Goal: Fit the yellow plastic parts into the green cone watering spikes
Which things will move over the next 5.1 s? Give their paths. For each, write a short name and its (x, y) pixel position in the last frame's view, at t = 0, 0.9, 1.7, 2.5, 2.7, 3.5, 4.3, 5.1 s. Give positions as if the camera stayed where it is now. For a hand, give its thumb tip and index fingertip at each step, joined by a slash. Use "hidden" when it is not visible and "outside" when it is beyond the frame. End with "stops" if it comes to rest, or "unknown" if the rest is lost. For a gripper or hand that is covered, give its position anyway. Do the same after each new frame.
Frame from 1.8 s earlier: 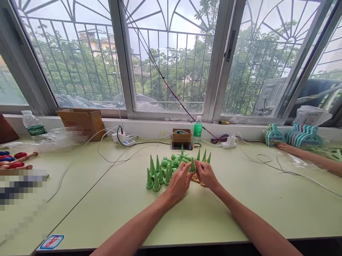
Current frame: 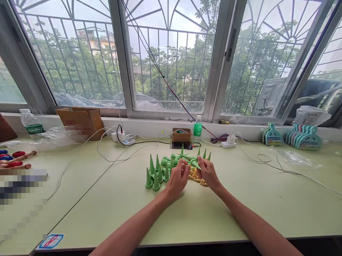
green cone watering spike: (195, 164) (194, 172) (192, 171) (192, 171) (192, 170) (191, 171) (192, 168) (193, 165)
left hand: (190, 166)/(189, 168) (194, 168)/(190, 179) (197, 176)/(193, 178) (193, 175)/(194, 177) (192, 173)/(193, 173) (190, 165)/(190, 174) (194, 173)/(194, 172) (190, 164)/(188, 170)
right hand: (198, 157)/(200, 170) (194, 161)/(198, 172) (194, 162)/(199, 180) (192, 163)/(199, 179) (193, 162)/(198, 178) (193, 162)/(198, 174) (193, 161)/(199, 178) (197, 159)/(199, 171)

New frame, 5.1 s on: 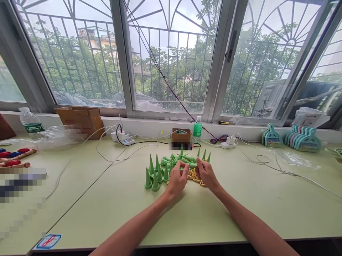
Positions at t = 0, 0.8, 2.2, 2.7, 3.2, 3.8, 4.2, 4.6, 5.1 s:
left hand: (190, 165)/(188, 171) (194, 168)/(190, 175) (188, 164)/(190, 175) (189, 164)/(194, 179) (192, 167)/(192, 175) (196, 173)/(196, 171) (194, 171)/(195, 167) (190, 164)/(191, 180) (192, 165)/(195, 179)

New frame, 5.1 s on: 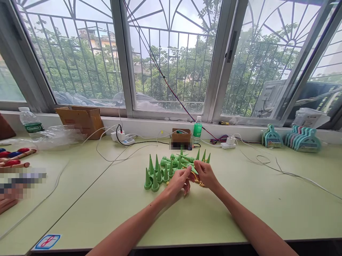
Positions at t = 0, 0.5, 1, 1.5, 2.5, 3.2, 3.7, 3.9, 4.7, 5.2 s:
left hand: (192, 166)/(195, 180) (196, 172)/(192, 178) (197, 176)/(191, 175) (195, 172)/(192, 170) (189, 165)/(193, 177) (192, 169)/(191, 174) (195, 174)/(194, 172) (195, 174)/(194, 172) (192, 166)/(194, 181) (196, 171)/(191, 180)

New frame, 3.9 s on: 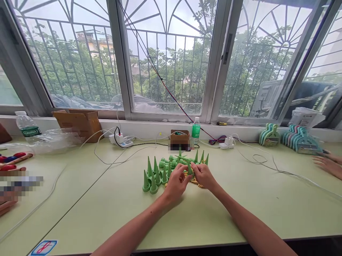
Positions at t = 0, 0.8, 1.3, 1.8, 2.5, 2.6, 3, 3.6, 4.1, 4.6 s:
left hand: (194, 175)/(193, 174) (190, 167)/(193, 182) (194, 173)/(190, 181) (195, 177)/(187, 179) (187, 165)/(192, 178) (188, 165)/(194, 178) (189, 167)/(193, 176) (195, 177)/(191, 173) (193, 177)/(194, 171) (190, 168)/(189, 175)

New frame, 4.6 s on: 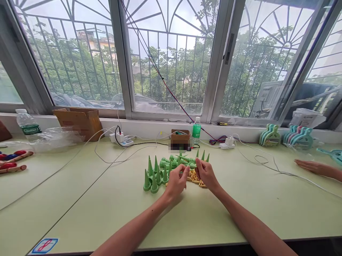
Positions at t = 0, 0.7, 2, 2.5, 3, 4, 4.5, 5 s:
left hand: (190, 167)/(189, 175) (191, 167)/(189, 176) (194, 174)/(191, 175) (191, 168)/(187, 171) (189, 165)/(189, 175) (194, 174)/(193, 173) (190, 167)/(189, 177) (191, 167)/(191, 178)
right hand: (196, 160)/(199, 172) (192, 163)/(196, 174) (192, 162)/(200, 181) (193, 161)/(197, 175) (192, 163)/(196, 175) (191, 162)/(198, 177) (195, 160)/(199, 173) (193, 162)/(197, 175)

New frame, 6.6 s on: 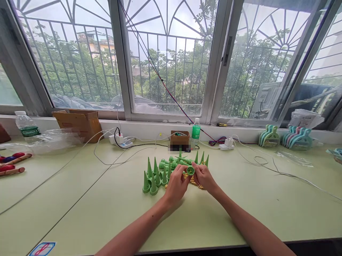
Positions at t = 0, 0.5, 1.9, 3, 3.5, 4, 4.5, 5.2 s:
left hand: (191, 175)/(191, 173) (188, 166)/(190, 177) (193, 176)/(193, 174) (191, 168)/(191, 179) (196, 176)/(189, 180) (196, 177)/(190, 177) (187, 165)/(191, 178) (191, 169)/(188, 176)

